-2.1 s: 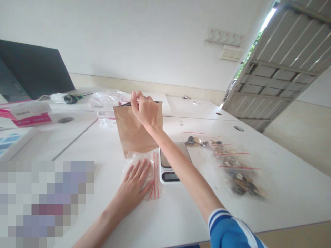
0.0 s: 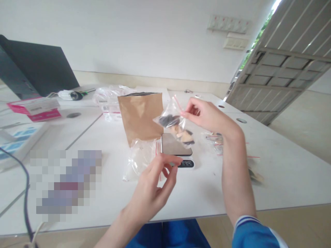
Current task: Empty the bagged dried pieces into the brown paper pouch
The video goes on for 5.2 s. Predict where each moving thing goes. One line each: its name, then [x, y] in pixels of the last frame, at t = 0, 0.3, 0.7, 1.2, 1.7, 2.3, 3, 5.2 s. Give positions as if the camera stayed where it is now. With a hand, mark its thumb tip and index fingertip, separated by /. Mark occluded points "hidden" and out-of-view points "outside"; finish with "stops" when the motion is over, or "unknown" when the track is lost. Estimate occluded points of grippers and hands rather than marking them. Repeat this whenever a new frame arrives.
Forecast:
clear zip bag with red seal: [174, 125] [148, 138] [134, 141] [149, 158] [152, 135] [157, 139] [151, 145] [145, 153]
left hand: [173, 170]/[179, 164] [160, 152]/[163, 152] [139, 147]/[150, 162] [141, 138]/[141, 158] [130, 143]/[129, 164] [150, 141]/[161, 138] [138, 139]/[150, 137] [141, 151]/[147, 148]
right hand: [181, 114]/[188, 116] [146, 128]/[156, 136] [135, 135]/[148, 145] [139, 140]/[145, 148] [165, 115]/[177, 118] [167, 123]/[174, 126] [148, 153]/[136, 136] [146, 157]/[142, 148]

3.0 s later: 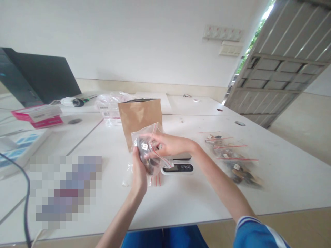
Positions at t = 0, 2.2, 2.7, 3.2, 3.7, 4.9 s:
brown paper pouch: [141, 118] [141, 118] [141, 118] [141, 118] [137, 127] [140, 124]
clear zip bag with red seal: [150, 149] [145, 158] [148, 154] [148, 156] [150, 156] [152, 158]
handful of dried pieces: hidden [148, 156] [157, 120] [140, 92] hidden hidden
handful of dried pieces: hidden hidden [143, 154] [144, 154] [145, 155] [157, 162]
left hand: [137, 144]/[149, 142] [140, 156]/[146, 152] [139, 158]/[144, 151] [141, 159]/[146, 151] [141, 159]/[147, 152] [142, 153]/[155, 156]
right hand: [147, 157]/[136, 141] [146, 161]/[142, 152] [156, 118]/[158, 111] [142, 92]/[133, 84] [138, 104]/[135, 102] [153, 166]/[147, 161]

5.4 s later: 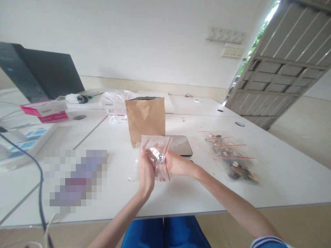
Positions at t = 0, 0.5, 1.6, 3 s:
clear zip bag with red seal: [156, 158] [149, 157] [152, 164] [148, 159]
handful of dried pieces: [158, 158] [170, 145] [148, 97] hidden
left hand: [144, 146]/[154, 147] [140, 145]/[142, 146] [156, 162]/[160, 152] [148, 153]/[148, 158]
right hand: [153, 166]/[143, 160] [166, 148]/[163, 140] [150, 96]/[143, 96] [177, 133]/[172, 132]

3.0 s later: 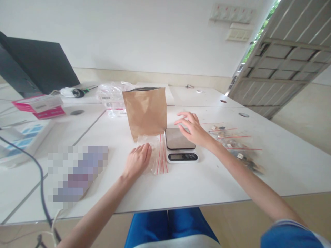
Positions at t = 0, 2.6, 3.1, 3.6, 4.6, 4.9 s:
clear zip bag with red seal: [250, 162] [243, 161] [243, 160] [245, 161] [175, 142] [173, 141]
right hand: [180, 126]/[174, 126] [252, 156]/[254, 152] [253, 156]/[253, 152] [254, 156]/[254, 155] [179, 150]/[179, 162] [172, 152]/[178, 161]

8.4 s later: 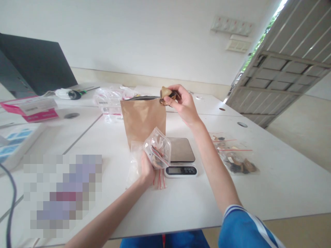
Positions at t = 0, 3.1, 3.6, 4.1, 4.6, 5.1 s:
handful of dried pieces: [157, 156] [163, 165] [163, 164] [168, 149] [156, 95] [156, 94]
right hand: [162, 96]/[164, 91] [159, 174]/[163, 171] [157, 170]/[161, 168] [167, 148]/[162, 144] [154, 96]/[149, 93] [151, 95]/[149, 95]

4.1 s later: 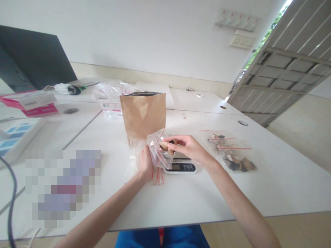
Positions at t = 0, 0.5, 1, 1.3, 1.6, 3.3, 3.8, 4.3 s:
handful of dried pieces: [168, 146] [156, 91] [155, 90] [151, 95] [144, 100] [136, 93] hidden hidden
right hand: [166, 145]/[161, 141] [154, 91]/[149, 88] [151, 90]/[149, 90] [149, 94]/[144, 95] [145, 101]/[138, 100] [128, 94]/[146, 101] [123, 86]/[142, 102] [147, 105]/[145, 101]

